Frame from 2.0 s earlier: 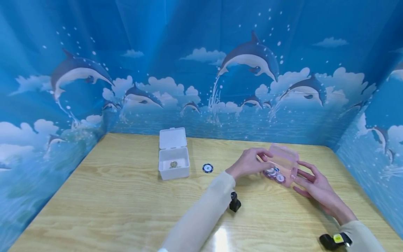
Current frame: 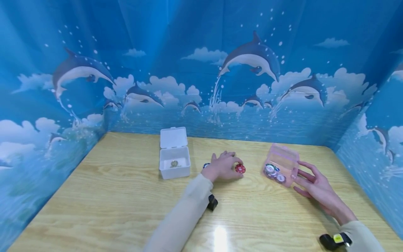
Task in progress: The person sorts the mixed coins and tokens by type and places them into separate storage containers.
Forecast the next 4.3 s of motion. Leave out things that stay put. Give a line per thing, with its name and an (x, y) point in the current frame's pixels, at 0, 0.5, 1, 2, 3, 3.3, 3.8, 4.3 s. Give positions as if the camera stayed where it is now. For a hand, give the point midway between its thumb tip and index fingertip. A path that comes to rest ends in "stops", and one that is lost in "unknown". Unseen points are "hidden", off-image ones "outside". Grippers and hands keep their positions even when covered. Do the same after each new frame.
red poker chip: (241, 169) (240, 169) (240, 169) (239, 170) (245, 162) (248, 163) (259, 163) (270, 161)
left hand: (243, 170) (241, 171) (243, 170) (240, 173) (247, 165) (250, 165) (261, 165) (273, 163)

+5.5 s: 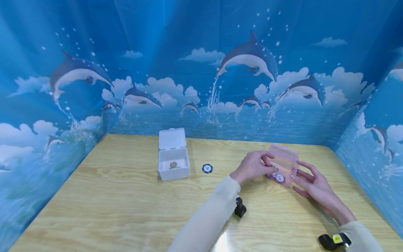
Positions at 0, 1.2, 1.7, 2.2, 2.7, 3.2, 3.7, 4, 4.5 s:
white hinged-lid box with coins: (173, 160) (173, 160) (173, 160) (173, 160) (164, 157) stops
left hand: (276, 164) (260, 160) (249, 163) (230, 159) (214, 159) (208, 170) stops

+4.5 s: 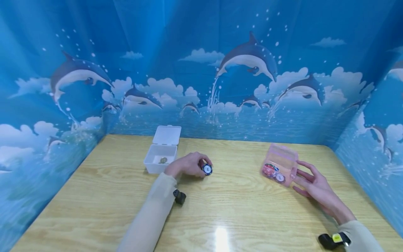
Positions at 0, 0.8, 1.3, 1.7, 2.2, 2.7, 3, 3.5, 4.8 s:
dark blue and white poker chip: (207, 169) (218, 163) (234, 163) (244, 164) (257, 162) (267, 161) (271, 161) (272, 169) (270, 169)
left hand: (208, 172) (220, 166) (236, 165) (246, 167) (259, 165) (270, 163) (273, 163) (275, 163) unknown

